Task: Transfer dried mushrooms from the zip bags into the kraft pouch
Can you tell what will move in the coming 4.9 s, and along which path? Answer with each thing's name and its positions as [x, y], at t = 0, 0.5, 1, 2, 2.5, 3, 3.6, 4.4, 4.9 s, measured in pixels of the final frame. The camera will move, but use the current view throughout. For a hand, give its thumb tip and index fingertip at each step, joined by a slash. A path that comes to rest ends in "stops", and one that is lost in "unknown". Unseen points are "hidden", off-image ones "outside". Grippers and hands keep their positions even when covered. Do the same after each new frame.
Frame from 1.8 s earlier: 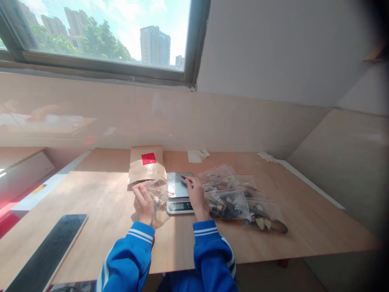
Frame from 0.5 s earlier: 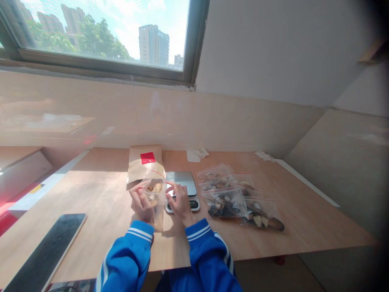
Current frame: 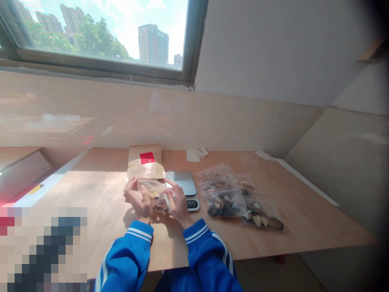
clear zip bag of dried mushrooms: [156, 197] [163, 196] [176, 204] stops
left hand: [142, 187]/[138, 181] [146, 184]/[148, 185] [158, 190]/[158, 188] [157, 192]/[156, 192] [161, 193]/[161, 193] [162, 193]/[161, 194] [164, 194]/[164, 192] [163, 195]/[162, 195] [161, 195]/[163, 195]
right hand: [168, 193]/[165, 182] [181, 181]/[176, 182] [199, 190]/[189, 198] [198, 189]/[193, 191] [191, 192]/[189, 191] [194, 191]/[190, 191] [194, 191]/[191, 192] [194, 192]/[190, 192] [189, 193]/[187, 191]

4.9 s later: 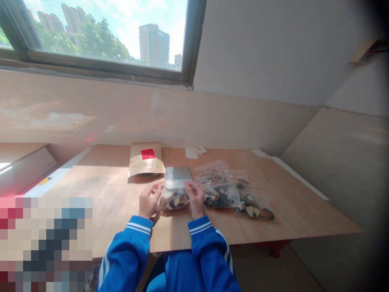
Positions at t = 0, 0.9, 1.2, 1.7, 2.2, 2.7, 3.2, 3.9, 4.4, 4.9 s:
clear zip bag of dried mushrooms: [174, 197] [173, 199] [172, 198] [172, 199] [172, 200] [173, 201] [172, 201] [172, 201] [172, 200] [188, 201]
left hand: [161, 187]/[162, 187] [166, 187]/[165, 185] [166, 188]/[165, 186] [167, 189]/[165, 188] [171, 190]/[171, 189] [171, 192]/[171, 191] [172, 191]/[172, 192] [168, 187]/[171, 191] [152, 181]/[167, 193] [147, 180]/[166, 182]
right hand: [187, 185]/[185, 184] [187, 184]/[186, 185] [186, 186]/[185, 185] [182, 187]/[182, 188] [179, 190]/[177, 188] [177, 190]/[176, 193] [174, 191]/[175, 193] [180, 187]/[180, 195] [195, 184]/[182, 189] [214, 189]/[200, 190]

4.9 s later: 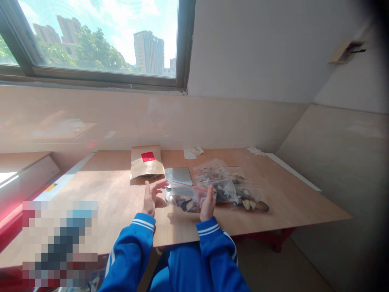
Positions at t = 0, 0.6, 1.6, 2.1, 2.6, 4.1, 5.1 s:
clear zip bag of dried mushrooms: [187, 198] [211, 202] [214, 200] [214, 200] [215, 200] [195, 204] [165, 211]
kraft paper pouch with red label: [147, 162] [147, 162] [152, 155] [150, 159] hidden [151, 162] [151, 162]
left hand: [148, 180]/[167, 182] [146, 183]/[151, 179] [142, 154]/[141, 151] [129, 140]/[132, 142] unknown
right hand: [211, 185]/[198, 187] [215, 188]/[213, 181] [219, 192]/[214, 187] [219, 192]/[214, 187] [219, 192]/[214, 189] [200, 194]/[197, 194] [166, 204]/[167, 213]

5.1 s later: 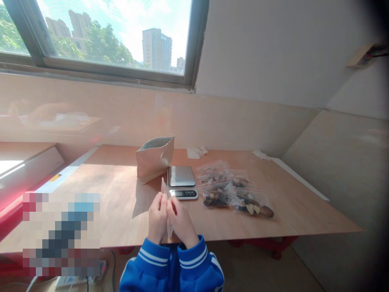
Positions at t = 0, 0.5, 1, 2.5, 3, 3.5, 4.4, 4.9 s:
clear zip bag of dried mushrooms: [167, 209] [168, 215] [169, 214] [170, 181] [164, 184] [162, 186] [160, 185] hidden
left hand: [166, 196]/[166, 206] [168, 196]/[169, 206] [166, 196]/[168, 205] [164, 173]/[172, 175] [156, 174]/[163, 172] [157, 176]/[162, 171] [159, 176]/[164, 175] unknown
right hand: [168, 203]/[169, 211] [169, 203]/[171, 215] [170, 203]/[172, 214] [185, 183]/[184, 181] [161, 182]/[159, 176] [158, 185]/[157, 180] [158, 184]/[155, 181] [159, 180]/[157, 177]

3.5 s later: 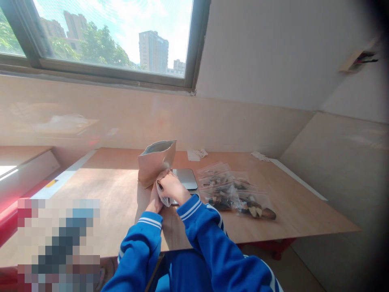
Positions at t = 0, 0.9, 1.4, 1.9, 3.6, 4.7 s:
dried mushroom piece: hidden hidden [163, 182] [172, 173] [169, 147] [165, 159]
right hand: [161, 190]/[159, 184] [160, 188]/[157, 185] [161, 184]/[159, 181] [171, 175]/[169, 175] [173, 144]/[170, 145] [167, 158]/[159, 160]

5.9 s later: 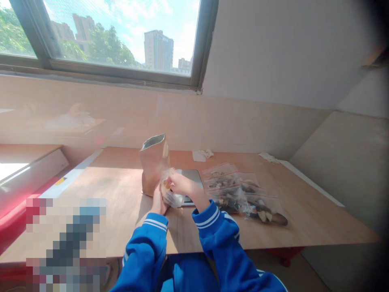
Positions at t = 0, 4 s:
clear zip bag of dried mushrooms: [171, 191] [172, 180]
right hand: [171, 185]/[167, 187] [169, 180]/[166, 175]

